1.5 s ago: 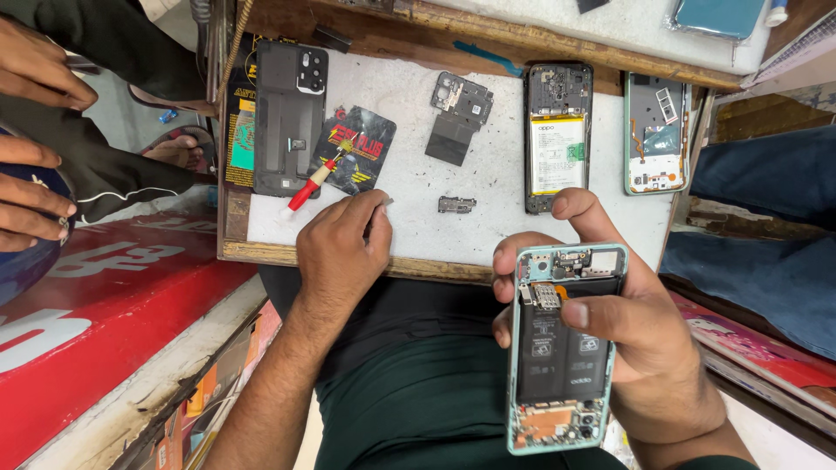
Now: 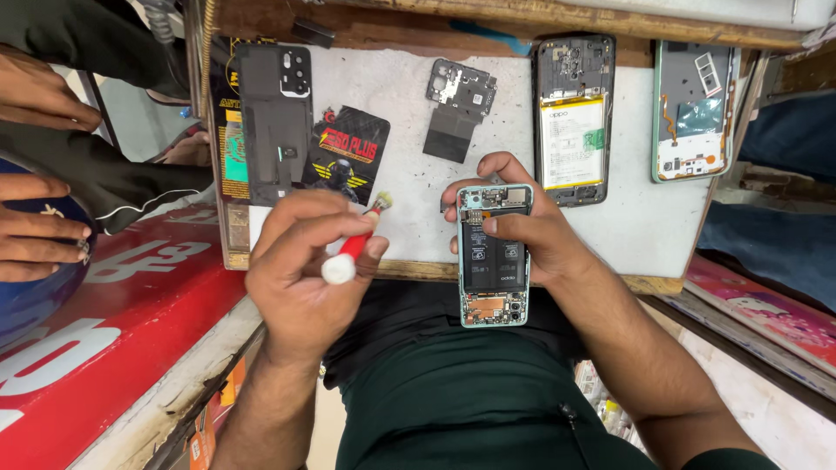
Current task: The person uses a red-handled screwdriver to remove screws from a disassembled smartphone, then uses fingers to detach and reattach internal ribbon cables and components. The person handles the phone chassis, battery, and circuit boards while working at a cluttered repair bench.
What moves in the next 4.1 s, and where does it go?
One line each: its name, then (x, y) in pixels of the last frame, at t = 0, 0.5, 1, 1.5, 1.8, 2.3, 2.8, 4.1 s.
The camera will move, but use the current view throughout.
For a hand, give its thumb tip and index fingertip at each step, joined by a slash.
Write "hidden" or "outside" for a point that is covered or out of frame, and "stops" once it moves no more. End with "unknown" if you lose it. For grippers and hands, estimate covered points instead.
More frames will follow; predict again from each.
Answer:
red-handled screwdriver: (358, 240) (457, 207) (459, 205) (471, 212) (474, 210) (480, 207) (423, 155) (442, 196)
left hand: (383, 235)/(363, 217) (461, 212)/(446, 188) (463, 210)/(452, 187) (474, 227)/(503, 205) (462, 218)/(499, 194) (476, 196)/(485, 169) (452, 201)/(461, 184) (468, 205)/(430, 163)
right hand: (486, 224)/(480, 173) (486, 221)/(480, 171) (486, 218)/(479, 171) (481, 207)/(481, 169) (479, 206)/(482, 172) (473, 209)/(478, 181) (481, 217)/(483, 181) (487, 229)/(484, 191)

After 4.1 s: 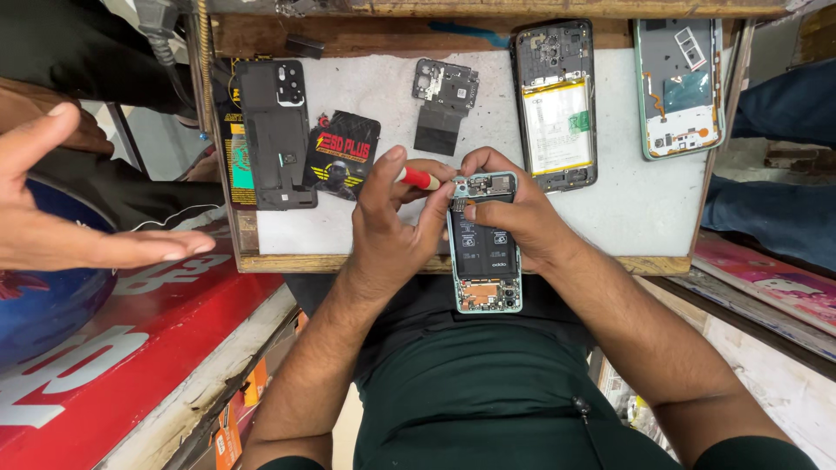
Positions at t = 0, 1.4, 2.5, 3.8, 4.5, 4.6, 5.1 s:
red-handled screwdriver: (421, 179) (438, 190) hidden hidden hidden (454, 189) (363, 166)
left hand: (449, 187)/(402, 147) (466, 189)/(437, 161) (445, 212)/(463, 177) (441, 206)/(446, 185) (452, 209)/(464, 173) (466, 188)/(450, 154) (375, 166)/(315, 102)

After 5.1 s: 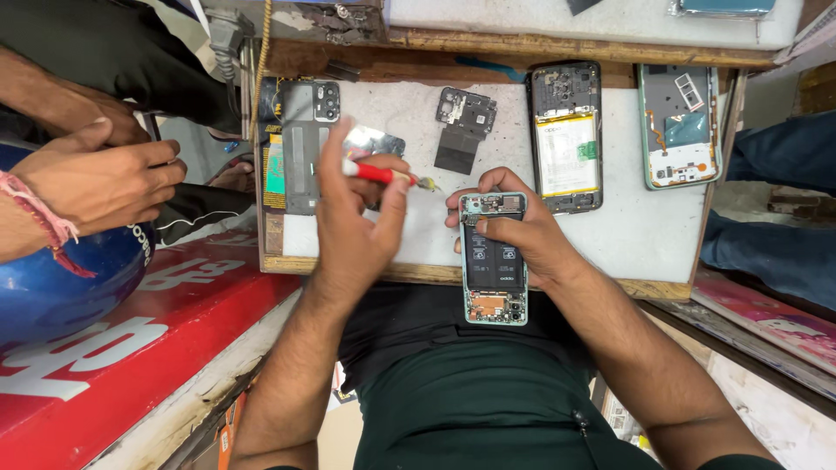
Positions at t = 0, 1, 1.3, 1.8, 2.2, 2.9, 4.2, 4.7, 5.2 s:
red-handled screwdriver: (389, 176) (368, 151) (376, 168) (370, 179) stops
thin metal pry strip: hidden (392, 215) (392, 215) (392, 215) (392, 215) hidden (427, 220) (419, 208) (430, 213)
left hand: (398, 179)/(351, 119) (382, 158)/(379, 149) (376, 194)/(361, 165) (447, 224)/(461, 208) (368, 184)/(370, 168) (421, 231)/(443, 212) (430, 242)/(443, 224) (440, 242)/(431, 215) (438, 239)/(436, 225)
right hand: (477, 225)/(481, 192) (484, 230)/(483, 193) (483, 232)/(479, 192) (481, 234)/(470, 192) (481, 236)/(473, 192) (460, 243)/(447, 200) (468, 244)/(449, 191) stops

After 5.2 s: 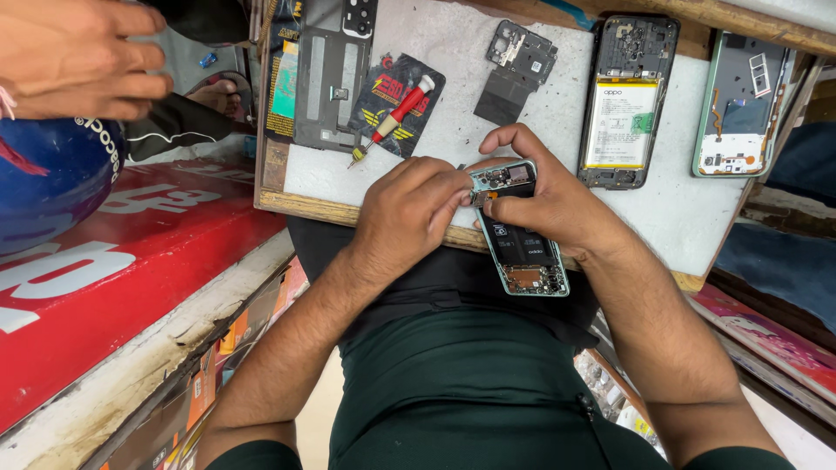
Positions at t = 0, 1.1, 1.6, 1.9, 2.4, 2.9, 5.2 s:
mint-green phone chassis with black battery: (517, 230) (539, 222) (551, 178) (546, 181) (524, 164) (503, 161) hidden
black display panel with copper flex board: hidden hidden hidden hidden (536, 174) (538, 176) (614, 181)
thin metal pry strip: (461, 167) (424, 145) hidden hidden hidden hidden hidden
left hand: (461, 197)/(463, 182) (430, 181)/(435, 156) (524, 241)/(523, 158) (523, 252)/(502, 150) (493, 224)/(474, 131) (483, 208)/(471, 137) unknown
right hand: (494, 210)/(482, 152) (595, 136)/(542, 138) (647, 109)/(583, 94) (632, 122)/(575, 89) (569, 120)/(557, 70) (573, 115)/(548, 71) (602, 227)/(587, 168)

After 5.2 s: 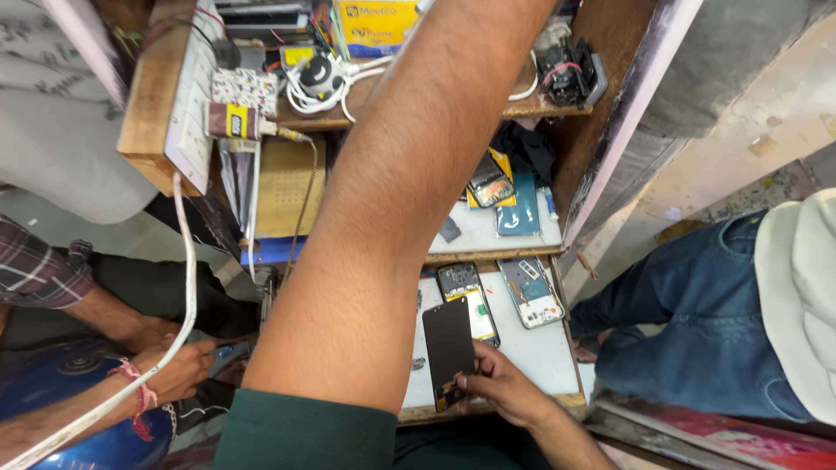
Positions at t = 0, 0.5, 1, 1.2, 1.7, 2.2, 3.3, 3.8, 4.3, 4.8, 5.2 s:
mint-green phone chassis with black battery: hidden hidden hidden (326, 350) (326, 350) (326, 350) (326, 350) (340, 340) (345, 331) (305, 338) (305, 338)
black display panel with copper flex board: (449, 350) (472, 314) (482, 290) (464, 298) (256, 356) (177, 304) (119, 287) hidden hidden hidden hidden
grey display panel with yellow flex cable: hidden hidden hidden (398, 317) (180, 407) (109, 345) (12, 335) hidden hidden hidden hidden
right hand: (452, 376)/(437, 348) (478, 331)/(463, 316) (489, 311)/(477, 288) (475, 324)/(459, 302) (262, 362)/(244, 352) (169, 310)/(169, 299) (147, 266)/(129, 296) (506, 313)/(492, 303) (493, 359)/(479, 356) (495, 350)/(493, 335) (494, 367)/(482, 358)

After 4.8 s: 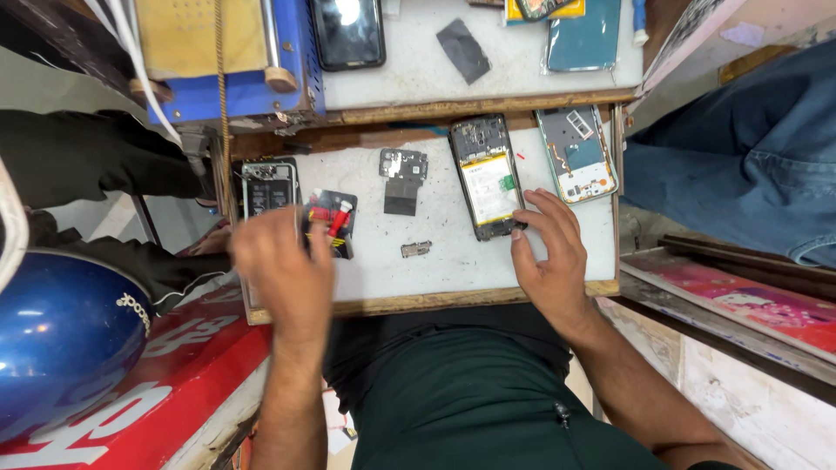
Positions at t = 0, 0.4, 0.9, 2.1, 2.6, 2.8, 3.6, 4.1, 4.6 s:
small metal phone bracket: (415, 248) (421, 249) hidden hidden (350, 226) stops
black motherboard cover with graphite flap: (402, 179) (402, 179) (402, 179) (399, 165) (378, 174) stops
opened black Oppo phone with white battery: (489, 176) (489, 176) (486, 176) (495, 182) (498, 188) (499, 189) (502, 191) stops
left hand: (328, 233)/(306, 212) (416, 263)/(411, 251) (364, 238)/(356, 230) (432, 178)/(416, 171) (468, 172)/(464, 138) (453, 188)/(451, 161) (481, 241)/(481, 210) (469, 240)/(474, 223) (471, 239)/(477, 223)
right hand: (519, 234)/(520, 216) (513, 252)/(501, 242) (473, 244)/(476, 212) (488, 240)/(500, 197) (492, 252)/(506, 207) (531, 257)/(538, 231) (524, 241)/(537, 209) (522, 202)/(527, 191) (535, 226)/(536, 211)

